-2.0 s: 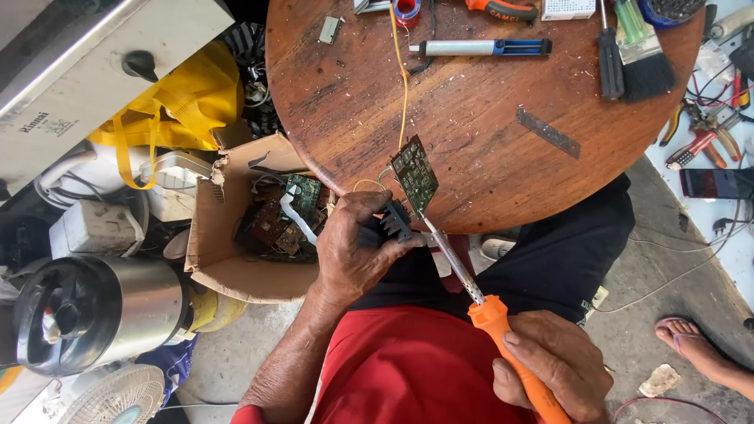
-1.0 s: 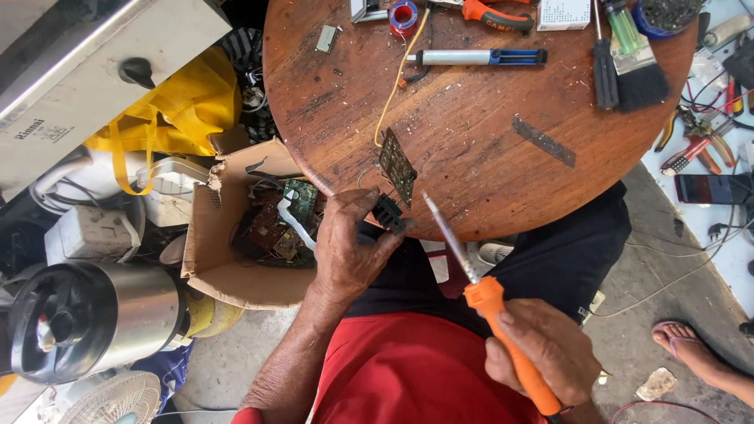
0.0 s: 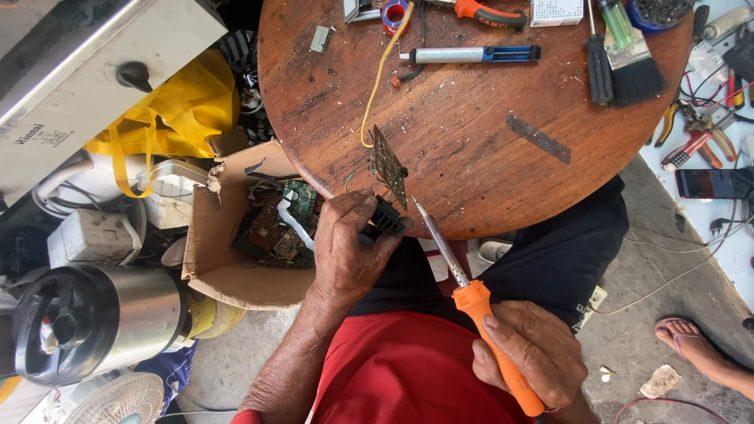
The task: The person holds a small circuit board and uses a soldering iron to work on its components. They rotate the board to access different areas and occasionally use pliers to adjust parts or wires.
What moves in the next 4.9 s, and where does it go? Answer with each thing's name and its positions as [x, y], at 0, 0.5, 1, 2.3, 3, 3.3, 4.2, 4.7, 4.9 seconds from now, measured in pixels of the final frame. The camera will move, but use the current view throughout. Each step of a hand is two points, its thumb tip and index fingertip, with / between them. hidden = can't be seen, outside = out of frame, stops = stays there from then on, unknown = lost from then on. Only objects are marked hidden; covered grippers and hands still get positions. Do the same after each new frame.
orange-handled soldering iron: [475, 303] [470, 307] [470, 312] [503, 314] [498, 317] [503, 321] [498, 313] [551, 224] [524, 259]
green circuit board with black heatsink and wires: [389, 168] [387, 166] [387, 174] [424, 260] [425, 263] [417, 265] [431, 255] [403, 220] [409, 173]
left hand: [405, 224]/[369, 202] [405, 221]/[377, 212] [391, 234]/[381, 219] [375, 207]/[398, 231] [379, 208]/[400, 220] [376, 208]/[399, 219] [382, 213]/[406, 216] [357, 216]/[360, 199] [397, 222]/[371, 181]
right hand: [478, 342]/[490, 321] [474, 345]/[484, 326] [474, 349]/[485, 331] [518, 351]/[527, 329] [509, 355]/[514, 335] [517, 361]/[525, 340] [512, 353]/[518, 326] [543, 266]/[571, 241] [543, 302]/[552, 269]

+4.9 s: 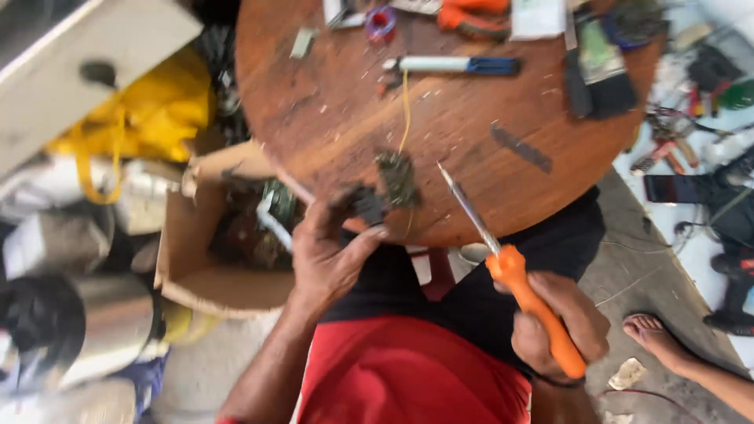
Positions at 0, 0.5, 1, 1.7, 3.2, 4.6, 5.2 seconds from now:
orange-handled soldering iron: [509, 269] [473, 311] [493, 307] [479, 317] [477, 331] [532, 247] [462, 314]
green circuit board with black heatsink and wires: [396, 181] [393, 172] [382, 172] [400, 188] [396, 193] [385, 211] [404, 204]
left hand: [383, 231]/[357, 189] [388, 244]/[369, 214] [382, 243]/[358, 214] [392, 250]/[357, 205] [396, 255]/[362, 212] [321, 225]/[331, 191] [342, 229]/[349, 187]
right hand: [529, 313]/[536, 279] [484, 353]/[494, 328] [493, 347]/[512, 327] [485, 353]/[498, 336] [488, 369]/[499, 351] [523, 268]/[535, 252] [480, 353]/[489, 329]

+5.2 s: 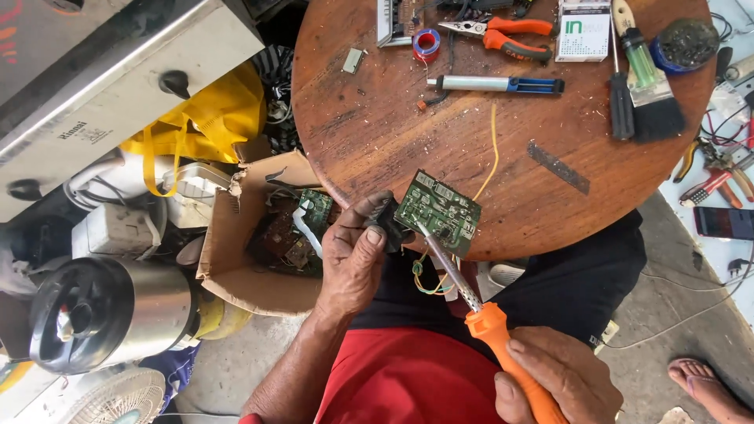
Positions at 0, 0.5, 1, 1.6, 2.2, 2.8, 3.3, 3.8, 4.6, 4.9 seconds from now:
orange-handled soldering iron: [490, 325] [492, 322] [494, 323] [496, 326] [503, 330] [505, 337] [513, 334] [509, 332] [494, 266] [537, 299]
green circuit board with black heatsink and wires: [438, 213] [443, 217] [444, 218] [445, 222] [440, 216] [426, 198] [424, 200] [444, 217] [460, 264] [472, 248]
left hand: [378, 232]/[387, 194] [384, 234]/[391, 196] [386, 237]/[392, 197] [388, 240]/[393, 199] [394, 247]/[386, 201] [405, 260]/[379, 212] [408, 263]/[379, 214] [403, 263]/[388, 211] [417, 277]/[434, 229] [425, 281]/[425, 228]
right hand: [508, 366]/[518, 342] [507, 369]/[523, 339] [511, 372]/[525, 340] [513, 374]/[528, 344] [522, 380]/[533, 345] [523, 383]/[534, 355] [528, 382]/[541, 355] [527, 380]/[541, 346] [470, 310]/[508, 283] [537, 354]/[555, 330]

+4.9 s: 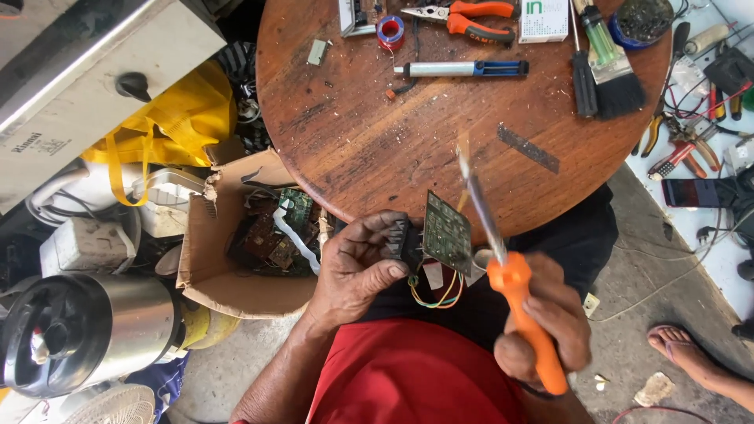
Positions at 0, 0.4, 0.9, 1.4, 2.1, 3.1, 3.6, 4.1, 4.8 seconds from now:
orange-handled soldering iron: [511, 278] [510, 327] [498, 265] [490, 260] [513, 324] [464, 131] stops
green circuit board with black heatsink and wires: [447, 233] [432, 216] [443, 244] [434, 229] [401, 202] [425, 234] [443, 245] [438, 256] [445, 249]
left hand: [402, 269]/[400, 217] [404, 274]/[388, 221] [427, 309]/[404, 257] [437, 290]/[405, 244] [410, 262]/[387, 242] [390, 258]/[395, 213] [404, 277]/[405, 237] stops
right hand: [515, 332]/[531, 307] [529, 372]/[535, 342] [486, 307]/[505, 294] [482, 301]/[497, 290] [514, 363]/[531, 342] [409, 272]/[410, 182] [414, 270]/[424, 206] [420, 277]/[410, 223] [420, 272]/[426, 208]

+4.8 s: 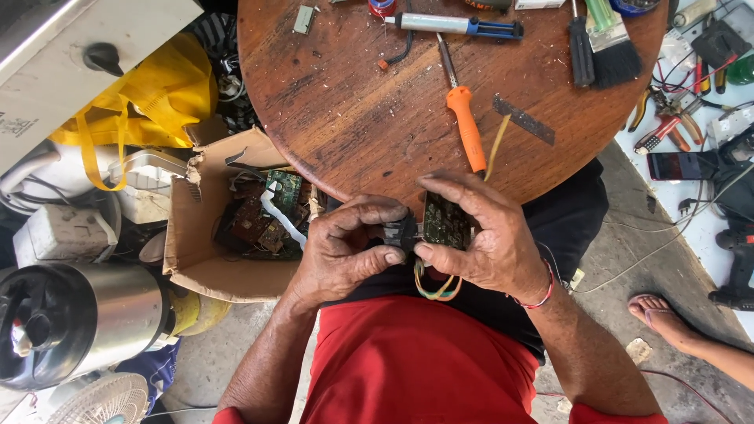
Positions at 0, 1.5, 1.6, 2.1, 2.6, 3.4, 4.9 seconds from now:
orange-handled soldering iron: [459, 102] [459, 102] [459, 102] [459, 102] [459, 102] [459, 102] [462, 311]
green circuit board with black heatsink and wires: [444, 224] [442, 241] [444, 242] [439, 249] [431, 237] [370, 250] [369, 258]
left hand: [399, 256]/[402, 215] [387, 257]/[398, 218] [391, 259]/[398, 221] [387, 260]/[398, 219] [384, 239]/[401, 198] [326, 220]/[366, 190] [317, 202]/[359, 201]
right hand: [419, 247]/[424, 183] [406, 253]/[438, 197] [408, 254]/[441, 202] [401, 275]/[439, 206] [394, 270]/[434, 196] [493, 168]/[467, 157] [508, 356]/[509, 326]

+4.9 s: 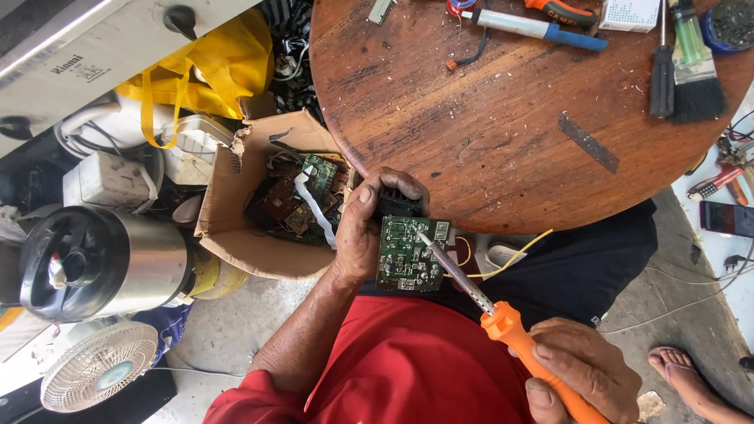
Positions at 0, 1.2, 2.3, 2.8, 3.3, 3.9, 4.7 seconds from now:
orange-handled soldering iron: [504, 324] [515, 329] [521, 305] [520, 302] [554, 298] [542, 292] [546, 305]
green circuit board with black heatsink and wires: [412, 253] [401, 266] [410, 260] [412, 259] [434, 241] [445, 245] [456, 246]
left hand: [372, 189]/[411, 195] [387, 194]/[425, 216] [395, 185]/[428, 207] [395, 185]/[427, 204] [407, 201]/[433, 192] [417, 202]/[438, 201] [420, 209]/[430, 200]
right hand: [537, 379]/[542, 349] [545, 376]/[543, 349] [570, 343]/[558, 310] [568, 342]/[561, 308] [599, 345]/[596, 312] [587, 330]/[582, 302] [586, 356]/[585, 324]

